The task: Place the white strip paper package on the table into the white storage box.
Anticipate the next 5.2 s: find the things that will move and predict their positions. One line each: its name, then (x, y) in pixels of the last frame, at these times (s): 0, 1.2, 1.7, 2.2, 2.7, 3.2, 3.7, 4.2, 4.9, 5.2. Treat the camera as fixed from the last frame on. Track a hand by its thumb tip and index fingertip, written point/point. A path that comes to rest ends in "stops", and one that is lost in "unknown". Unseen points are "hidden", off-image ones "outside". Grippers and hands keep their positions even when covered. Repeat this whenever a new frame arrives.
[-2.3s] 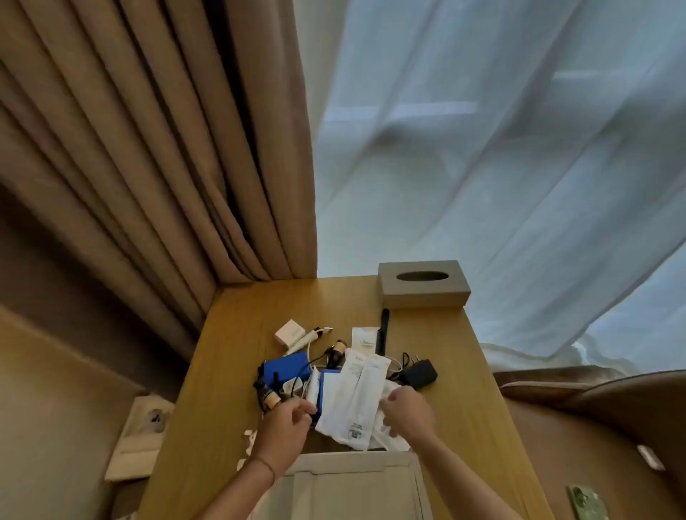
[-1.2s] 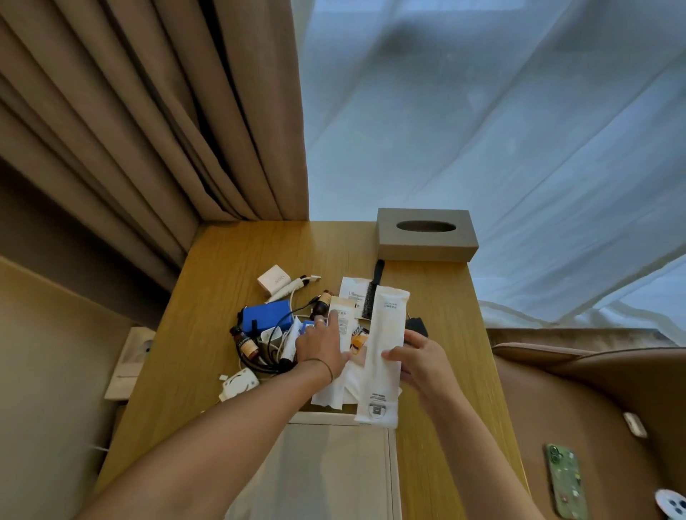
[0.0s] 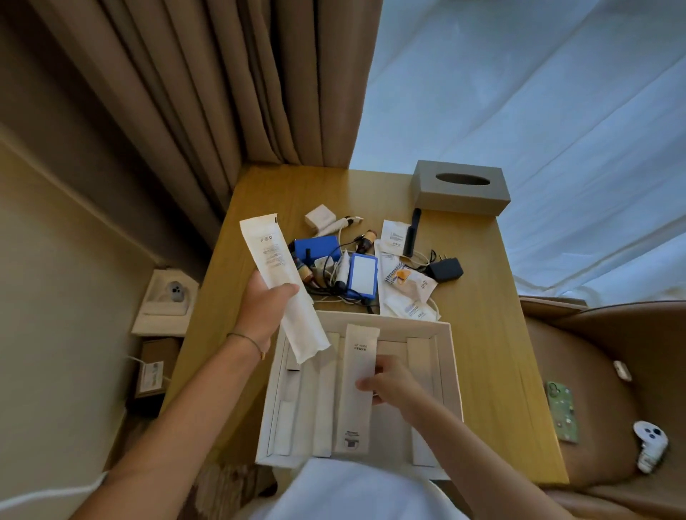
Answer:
long white paper packet: (357, 388) (343, 405) stops
long white paper packet: (284, 287) (368, 394) (371, 402) (369, 388) stops
long white paper packet: (387, 281) (387, 281) (387, 281) (387, 281) (391, 278) (409, 258) (441, 257) (451, 254) (414, 381) (400, 372)
small white sachet: (394, 236) (394, 236) (394, 236) (394, 236) (394, 236) (394, 236) (400, 227) (398, 206) (357, 286) (329, 323)
left hand: (295, 282)/(281, 262) (374, 388)/(372, 385) (378, 381)/(358, 389) (355, 317)/(354, 328) (352, 275)/(357, 284) (367, 231)/(370, 239) (412, 227)/(388, 209) (406, 204)/(398, 206) (359, 278)/(362, 276) (331, 314)/(327, 295)
right hand: (356, 385)/(354, 368) (409, 339)/(405, 347) (425, 283)/(420, 284) (391, 261)/(395, 258) (384, 265)/(399, 239) (410, 246)/(414, 238) (438, 241)/(444, 232) (447, 234)/(445, 235) (416, 354)/(412, 365) (409, 360)/(403, 372)

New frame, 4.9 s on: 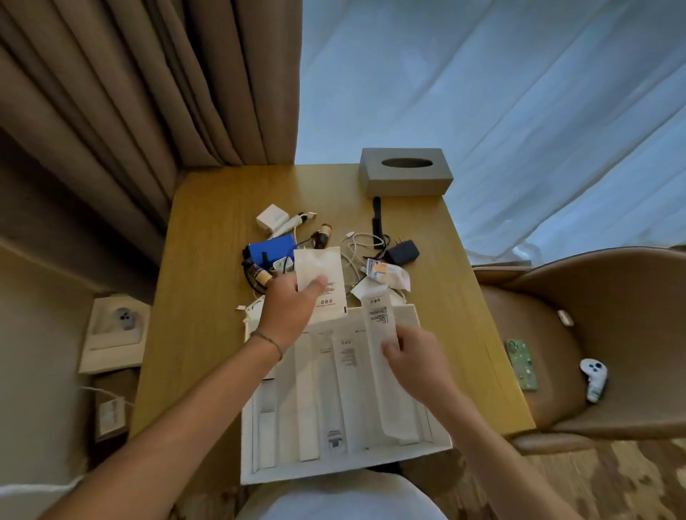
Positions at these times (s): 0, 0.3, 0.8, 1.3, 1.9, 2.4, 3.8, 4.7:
long white paper packet: (389, 367) (374, 361) (378, 372) (377, 415) (373, 407) stops
small white sachet: (320, 283) (299, 324) (296, 336) (316, 371) (341, 420) stops
clear pouch with striped edge: (387, 274) (387, 274) (387, 274) (387, 274) (387, 274) (384, 274) (431, 276) (354, 345)
small white sachet: (372, 291) (372, 291) (372, 291) (372, 291) (372, 291) (372, 291) (386, 305) (321, 268)
left hand: (321, 275)/(323, 273) (297, 316)/(291, 298) (294, 329)/(278, 300) (311, 350)/(302, 338) (339, 399)/(341, 388) (346, 364)/(351, 357) (374, 316)/(389, 285) (323, 262)/(318, 254)
right hand: (387, 340)/(384, 352) (382, 348)/(378, 361) (373, 361)/(371, 367) (362, 374)/(360, 371) (373, 336)/(371, 345) (406, 275)/(395, 269) (440, 278)/(433, 266) (357, 348)/(350, 333)

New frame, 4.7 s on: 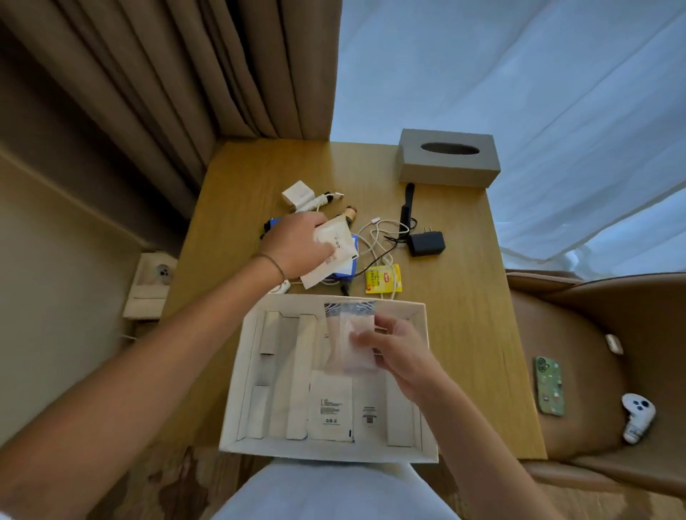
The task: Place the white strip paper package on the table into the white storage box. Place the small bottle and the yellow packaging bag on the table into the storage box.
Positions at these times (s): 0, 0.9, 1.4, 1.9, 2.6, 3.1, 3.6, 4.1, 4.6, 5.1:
clear pouch with striped edge: (350, 336) (333, 346) stops
small white sachet: (329, 251) (311, 342) (361, 353) (370, 355) (366, 344) stops
yellow tea bag packet: (383, 279) (383, 279) (383, 279) (383, 279) (372, 281) (369, 275) (360, 239) (368, 262) (371, 356) (371, 377)
white tube with black cap: (319, 250) (319, 250) (319, 250) (319, 250) (319, 250) (319, 250) (323, 240) (322, 236) (316, 280) (298, 339)
left hand: (331, 246)/(328, 236) (307, 338)/(308, 316) (360, 346)/(361, 343) (372, 343)/(361, 341) (311, 282)/(320, 286) (285, 238)/(293, 241) (329, 242)/(319, 232) (321, 249)/(315, 224) (321, 288)/(322, 249) (302, 326)/(307, 307)
right hand: (352, 339)/(348, 323) (359, 317)/(362, 338) (392, 330)/(384, 325) (408, 304)/(398, 299) (380, 281)/(373, 271) (375, 264)/(370, 261) (360, 239)/(364, 224) (375, 251)/(372, 248) (374, 341)/(372, 333) (376, 382)/(366, 379)

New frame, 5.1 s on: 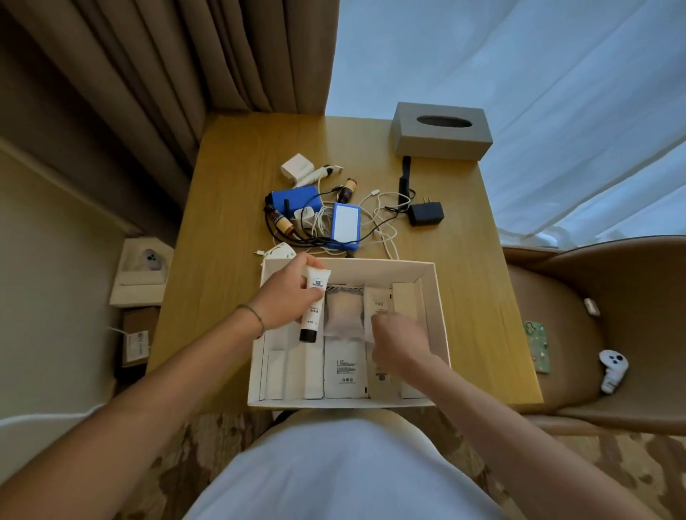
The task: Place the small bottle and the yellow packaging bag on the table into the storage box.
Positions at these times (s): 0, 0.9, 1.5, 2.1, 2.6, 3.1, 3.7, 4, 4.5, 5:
yellow tea bag packet: (383, 338) (382, 374) stops
white tube with black cap: (314, 302) (292, 369) stops
small brown bottle: (281, 222) (281, 222) (281, 222) (310, 204) (336, 188) (367, 204) (358, 226) (333, 269) (300, 305) (297, 321)
small brown bottle: (346, 191) (346, 191) (346, 191) (346, 191) (346, 191) (350, 185) (332, 188) (313, 192) (264, 252) (281, 289)
left hand: (319, 288)/(324, 269) (296, 339)/(306, 329) (305, 280)/(314, 277) (250, 226)/(261, 228) (297, 192)/(307, 193) (351, 180)/(346, 178) (335, 174)/(327, 170) (309, 193)/(297, 187) (264, 255)/(267, 248) (285, 292)/(279, 266)
right hand: (390, 340)/(380, 337) (375, 320)/(373, 332) (326, 226)/(320, 237) (280, 215)/(281, 215) (331, 182)/(334, 192) (366, 194)/(365, 197) (354, 218)/(354, 207) (327, 258)/(328, 251) (295, 304)/(297, 285) (302, 303)/(297, 303)

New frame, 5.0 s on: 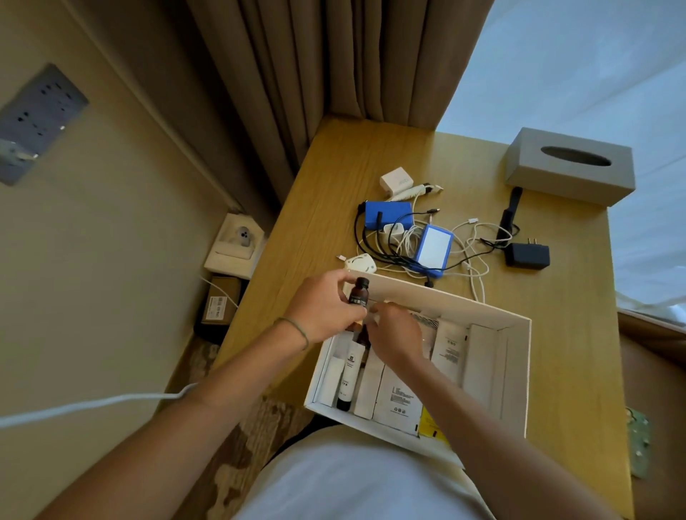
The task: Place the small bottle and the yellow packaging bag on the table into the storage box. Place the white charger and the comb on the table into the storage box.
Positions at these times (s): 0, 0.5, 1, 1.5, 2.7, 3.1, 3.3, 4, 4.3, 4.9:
small brown bottle: (357, 301) (366, 303) (375, 306) (370, 318) stops
small white USB charger: (393, 231) (393, 231) (393, 231) (393, 231) (396, 207) (433, 194) (440, 225) (402, 342) (389, 382) (386, 410)
white rounded plug-in device: (361, 264) (361, 264) (361, 264) (361, 264) (363, 263) (364, 260) (362, 245) (372, 285) (390, 322) (438, 399)
left hand: (364, 309)/(363, 281) (377, 319)/(379, 302) (393, 305)/(393, 300) (381, 240)/(384, 236) (370, 274)/(365, 242) (367, 272)/(368, 246) (369, 251)/(369, 235) (386, 277)/(390, 260) (406, 310)/(411, 300) (457, 402)/(446, 374)
right hand: (373, 319)/(368, 318) (410, 326)/(397, 324) (425, 306)/(412, 301) (435, 237)/(425, 244) (403, 198)/(404, 207) (449, 190)/(433, 189) (451, 208)/(432, 213) (384, 393)/(402, 378) (378, 403)/(388, 386) (486, 357)/(472, 338)

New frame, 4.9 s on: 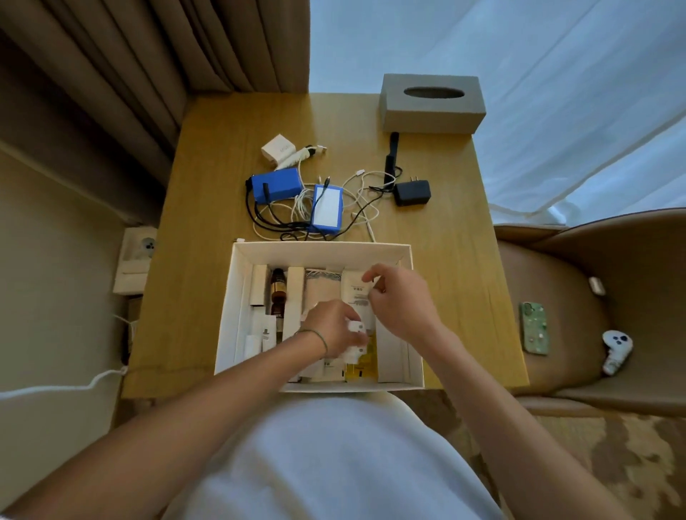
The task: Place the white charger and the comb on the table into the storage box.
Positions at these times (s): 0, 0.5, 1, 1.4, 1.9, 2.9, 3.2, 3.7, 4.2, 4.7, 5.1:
white rounded plug-in device: (355, 341) (366, 352) (360, 350) stops
black comb: (391, 161) (391, 161) (391, 161) (392, 158) (379, 165) (342, 148) (340, 158) (345, 215) (385, 312) (390, 336) (390, 336)
white square charger: (279, 149) (279, 149) (279, 149) (279, 149) (279, 149) (283, 149) (280, 127) (272, 149) (307, 234) (328, 283) (360, 284)
left hand: (369, 338)/(358, 317) (370, 332)/(366, 324) (307, 223)/(315, 219) (281, 177)/(291, 176) (268, 161)/(276, 160) (286, 154)/(287, 134) (283, 132)/(280, 112) (273, 141)/(281, 128) (322, 230)/(325, 209) (337, 298)/(336, 257) (377, 291)/(352, 274)
right hand: (378, 289)/(365, 276) (381, 272)/(363, 264) (360, 191)/(347, 189) (391, 148)/(389, 157) (370, 159)/(379, 163) (332, 139)/(336, 132) (337, 143)/(332, 147) (349, 206)/(344, 204) (379, 287)/(376, 289) (380, 280)/(381, 282) (389, 281)/(388, 292)

